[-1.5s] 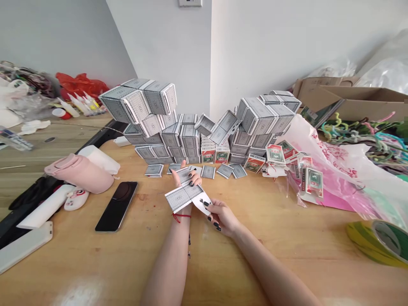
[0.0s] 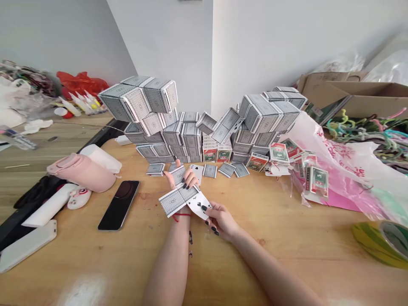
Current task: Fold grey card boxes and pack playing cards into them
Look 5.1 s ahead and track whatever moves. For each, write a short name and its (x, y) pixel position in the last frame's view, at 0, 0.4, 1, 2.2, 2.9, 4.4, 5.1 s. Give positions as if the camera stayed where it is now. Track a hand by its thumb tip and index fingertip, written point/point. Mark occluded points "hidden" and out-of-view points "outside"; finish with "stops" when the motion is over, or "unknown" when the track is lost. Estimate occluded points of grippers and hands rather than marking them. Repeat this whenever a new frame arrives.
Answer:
folded grey playing-card box piece: (182, 196) (187, 196) (190, 197) (194, 198) (222, 187) (227, 193) (226, 194)
right hand: (204, 211)/(205, 213) (204, 207)/(202, 209) (205, 207)/(207, 209) (204, 209)/(205, 212) (235, 183)/(236, 184) (236, 183)/(239, 189) (235, 185)/(239, 190)

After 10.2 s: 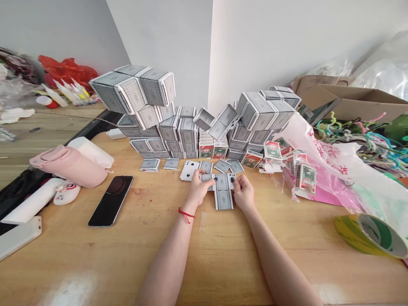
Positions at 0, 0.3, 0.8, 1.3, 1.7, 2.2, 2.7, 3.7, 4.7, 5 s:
folded grey playing-card box piece: (222, 189) (222, 189) (217, 185) (200, 192) (190, 194) (191, 197) (187, 197) (189, 198) (191, 198) (186, 196)
left hand: (214, 181)/(206, 174) (214, 181)/(205, 175) (200, 170)/(202, 164) (191, 169)/(195, 166) (182, 165)/(190, 169) (188, 170)/(190, 175) (181, 168)/(186, 174) (184, 171)/(187, 172) (186, 174)/(187, 177) (177, 168)/(183, 173)
right hand: (234, 179)/(237, 187) (233, 180)/(237, 188) (229, 181)/(233, 184) (213, 201)/(210, 205) (200, 203)/(197, 211) (200, 204)/(200, 210) (199, 204)/(200, 217) (199, 202)/(200, 211) stops

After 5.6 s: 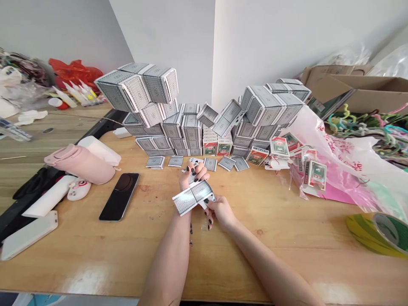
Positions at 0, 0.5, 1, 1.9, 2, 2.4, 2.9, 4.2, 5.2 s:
folded grey playing-card box piece: (195, 195) (196, 195) (192, 193) (220, 181) (221, 183) (221, 185) (221, 185) (224, 187) (195, 191)
left hand: (190, 167)/(192, 174) (191, 169)/(193, 175) (180, 164)/(189, 171) (207, 170)/(204, 158) (209, 171)/(206, 160) (207, 167)/(208, 162) (207, 167)/(208, 163) (214, 173)/(215, 170) (188, 160)/(194, 169)
right hand: (205, 204)/(208, 209) (206, 204)/(210, 208) (207, 199)/(206, 198) (234, 174)/(234, 180) (235, 174)/(234, 180) (235, 176)/(233, 185) (235, 176)/(233, 185) (235, 175)/(235, 185) (203, 203)/(207, 206)

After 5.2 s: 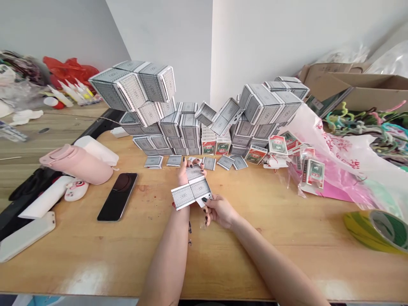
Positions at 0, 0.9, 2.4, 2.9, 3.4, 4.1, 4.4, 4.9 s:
folded grey playing-card box piece: (193, 190) (194, 194) (200, 181) (208, 174) (214, 169) (213, 166) (215, 165) (219, 164)
left hand: (186, 159)/(193, 169) (196, 166)/(192, 176) unknown
right hand: (202, 203)/(205, 205) (204, 203)/(210, 204) (207, 193)/(211, 199) (215, 191)/(219, 190) (221, 182)/(223, 179) (221, 182)/(222, 174) (223, 181)/(226, 174) (229, 176)/(229, 179)

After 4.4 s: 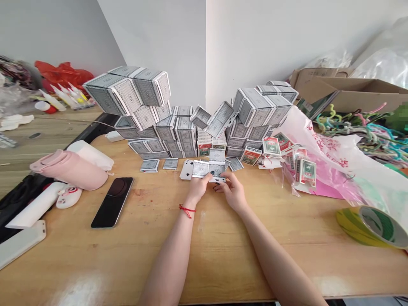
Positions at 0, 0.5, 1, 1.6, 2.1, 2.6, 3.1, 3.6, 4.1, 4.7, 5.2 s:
folded grey playing-card box piece: (211, 167) (215, 166) (215, 169) (216, 168) (216, 169) (218, 170) (218, 170) (218, 170) (220, 169) (229, 165) (226, 166)
left hand: (212, 174)/(211, 167) (220, 176)/(221, 167) (222, 182)/(216, 164) (220, 178)/(214, 162) (221, 181)/(215, 163) (223, 181)/(217, 165) (221, 179)/(217, 164) (219, 177)/(216, 164) (220, 176)/(219, 167) (209, 173)/(211, 173) (196, 173)/(188, 163)
right hand: (219, 183)/(222, 176) (225, 178)/(226, 180) (225, 178)/(227, 183) (225, 179)/(227, 176) (225, 179)/(227, 180) (225, 181)/(236, 178) (224, 181)/(227, 179) (224, 180)/(227, 178) (223, 179)/(228, 176) (228, 175)/(231, 174) (229, 176)/(232, 179)

